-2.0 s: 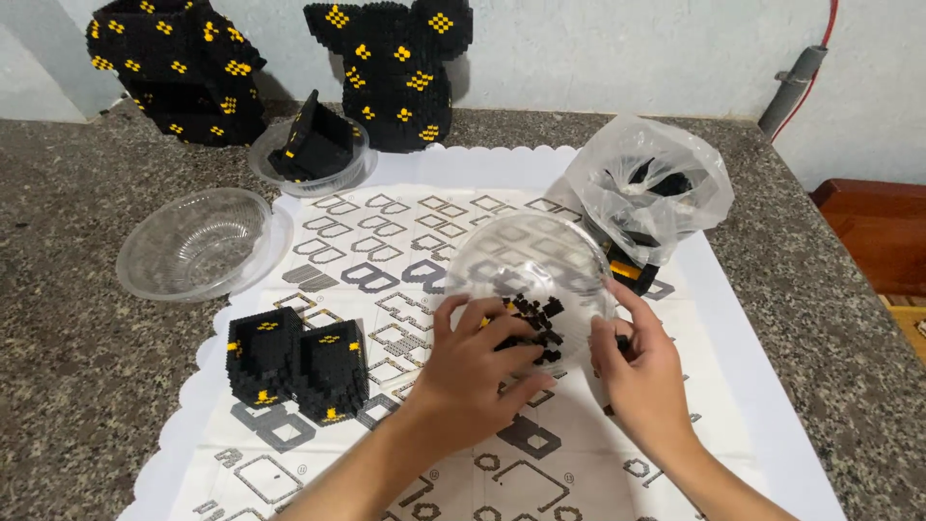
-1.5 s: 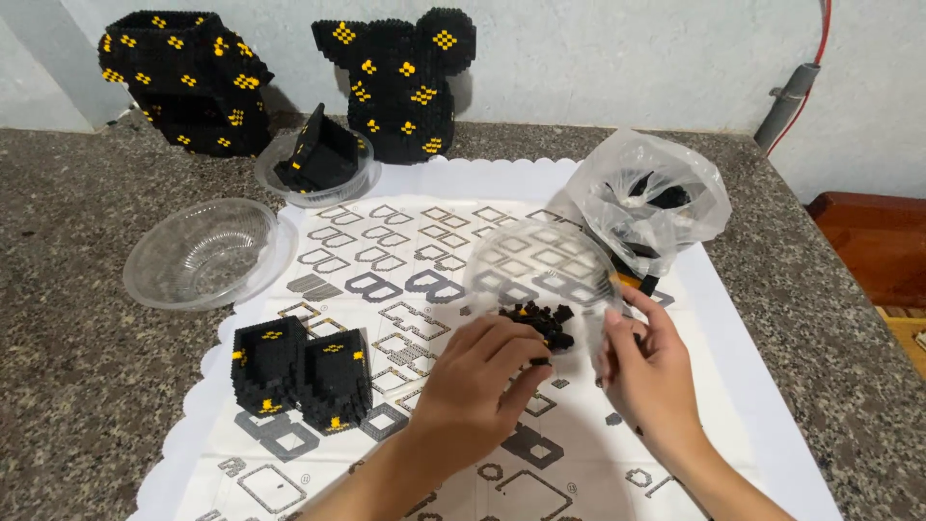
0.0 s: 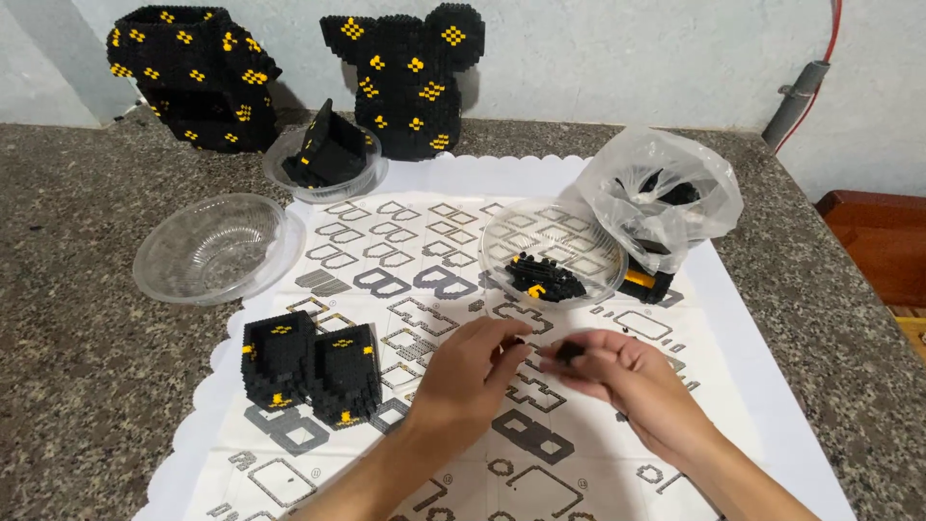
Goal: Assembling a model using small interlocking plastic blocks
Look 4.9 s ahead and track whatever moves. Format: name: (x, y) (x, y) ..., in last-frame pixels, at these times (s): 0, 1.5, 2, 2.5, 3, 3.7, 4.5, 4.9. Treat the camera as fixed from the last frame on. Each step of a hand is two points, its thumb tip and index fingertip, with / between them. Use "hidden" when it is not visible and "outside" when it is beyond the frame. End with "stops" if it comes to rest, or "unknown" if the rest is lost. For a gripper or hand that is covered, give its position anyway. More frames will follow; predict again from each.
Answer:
small black block assembly: (569, 352) (544, 366) (542, 371) stops
left hand: (522, 349)/(530, 333) (524, 361)/(535, 344) (530, 367)/(536, 352) (528, 370)/(535, 354) (528, 369)/(534, 355) (528, 365)/(537, 352) (510, 365)/(504, 361) (496, 348)/(505, 339)
right hand: (577, 359)/(556, 349) (555, 384)/(547, 353) (554, 388)/(547, 358) (552, 389)/(547, 360) (552, 390)/(545, 360) (555, 389)/(548, 358) (548, 391)/(544, 374) (548, 388)/(542, 340)

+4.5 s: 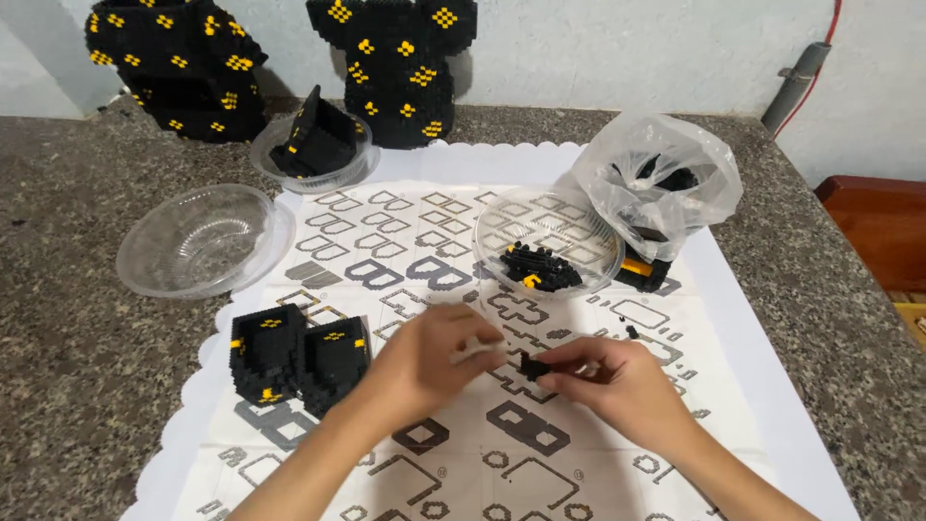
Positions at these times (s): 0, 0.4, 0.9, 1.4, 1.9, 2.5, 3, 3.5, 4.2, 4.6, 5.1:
small black block assembly: (532, 368) (534, 365) (535, 367) (537, 369) (536, 376) (536, 377) (535, 369) (539, 360) (544, 346) (531, 351) (522, 343)
small white plastic block tool: hidden (505, 333) (543, 361) (543, 347) (535, 362) (534, 367) (540, 347) (534, 364) hidden hidden hidden
left hand: (505, 356)/(499, 352) (490, 338)/(500, 329) (518, 363)/(548, 374) (525, 357)/(529, 359) (517, 373)/(527, 376) (519, 375)/(525, 373) (527, 357)/(527, 365) (522, 373)/(520, 376) (506, 342)/(505, 325) (528, 362)/(527, 349) (518, 349)/(519, 333)
right hand: (544, 382)/(539, 364) (544, 379)/(538, 330) (552, 375)/(541, 331) (543, 378)/(543, 330) (545, 376)/(540, 333) (546, 378)/(539, 333) (545, 380)/(540, 335) (542, 376)/(539, 333) (551, 366)/(559, 327) (545, 371)/(550, 335) (545, 361)/(545, 336)

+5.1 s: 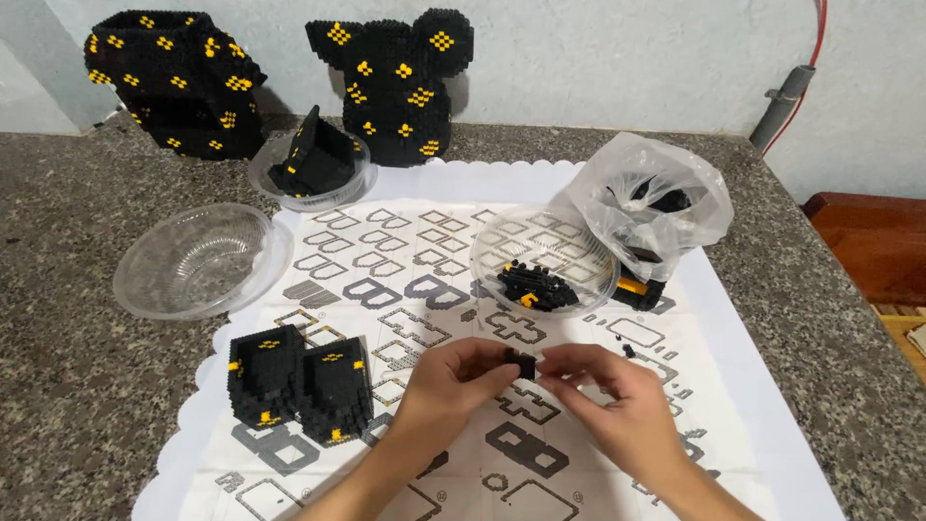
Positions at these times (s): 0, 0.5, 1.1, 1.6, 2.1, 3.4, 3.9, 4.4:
small black block assembly: (521, 365) (518, 366) (517, 359) (518, 358) (520, 360) (531, 377) stops
left hand: (516, 371)/(517, 355) (513, 374)/(515, 352) (512, 370)/(512, 347) (514, 368)/(513, 346) (516, 371)/(516, 350) (526, 387)/(526, 366) stops
right hand: (544, 383)/(544, 358) (585, 274)/(572, 258) (565, 299)/(551, 291) (527, 273)/(515, 280) (552, 265)/(519, 253) (556, 283)/(525, 262) (541, 285)/(524, 293) (542, 263)/(519, 255)

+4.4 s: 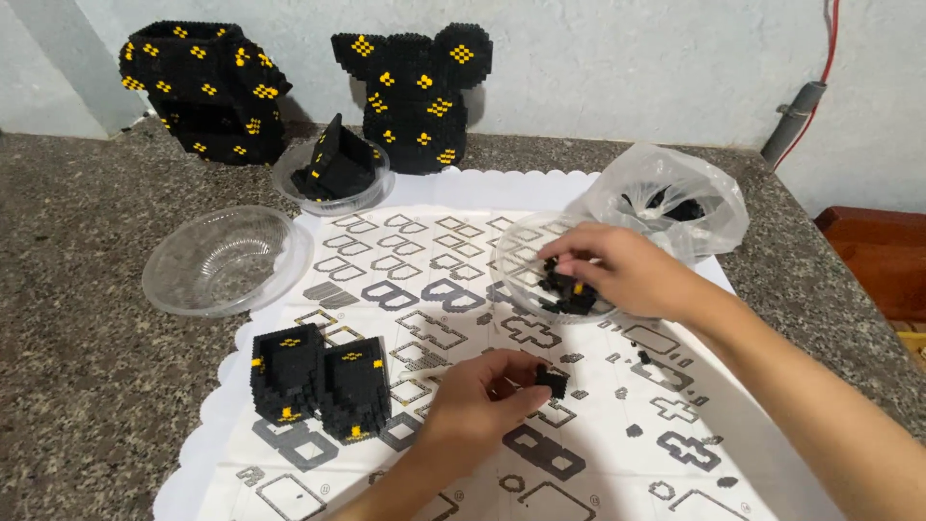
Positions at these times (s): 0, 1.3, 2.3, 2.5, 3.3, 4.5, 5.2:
small black block assembly: (551, 382) (535, 367) (544, 376) (544, 377) (534, 370) (541, 386) (538, 377)
left hand: (547, 393)/(547, 370) (530, 373)/(532, 361) (539, 381)/(538, 370) (540, 380)/(539, 370) (533, 378)/(529, 369) (552, 402)/(558, 360) (546, 385)/(549, 361)
right hand: (560, 266)/(537, 258) (590, 295)/(576, 284) (588, 268)/(571, 267) (570, 285)/(559, 255) (564, 303)/(555, 302) (550, 413)/(554, 364) (552, 401)/(547, 369)

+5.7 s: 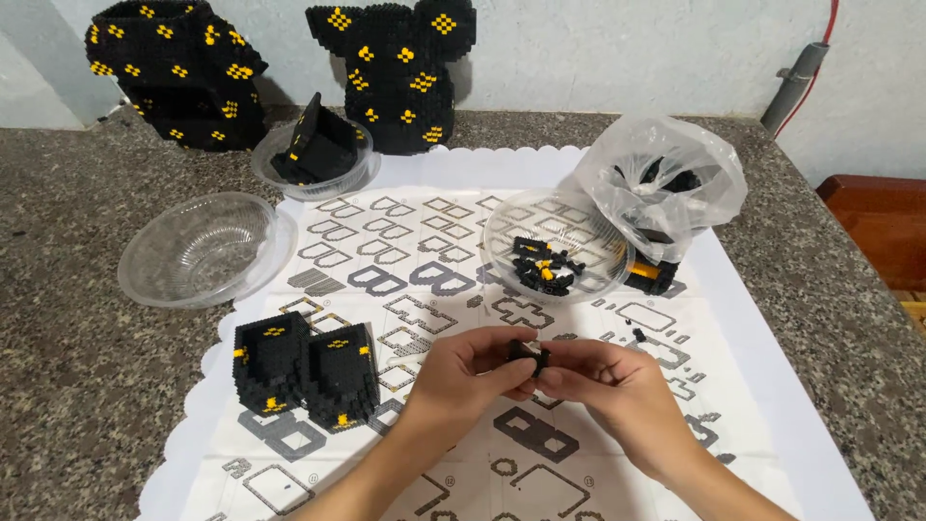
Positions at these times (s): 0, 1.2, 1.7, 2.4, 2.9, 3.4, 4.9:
small black block assembly: (528, 356) (529, 361) (528, 361) (528, 363) (532, 365) (528, 361) (546, 363)
left hand: (533, 364)/(539, 338) (533, 365)/(539, 342) (536, 365)/(543, 346) (532, 364)/(537, 347) (532, 366)/(536, 350) (532, 365)/(534, 350) (494, 355)/(490, 329)

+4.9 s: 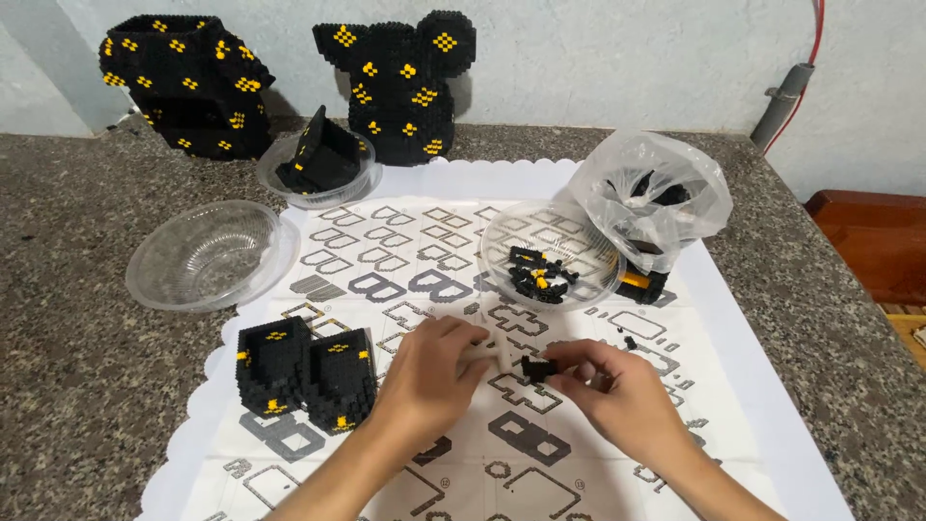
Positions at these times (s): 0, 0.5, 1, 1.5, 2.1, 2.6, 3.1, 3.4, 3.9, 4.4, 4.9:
left hand: (488, 361)/(485, 335) (524, 369)/(520, 339) (527, 371)/(532, 354) (525, 370)/(528, 353) (545, 396)/(555, 380) (527, 368)/(531, 341) (528, 368)/(533, 348) stops

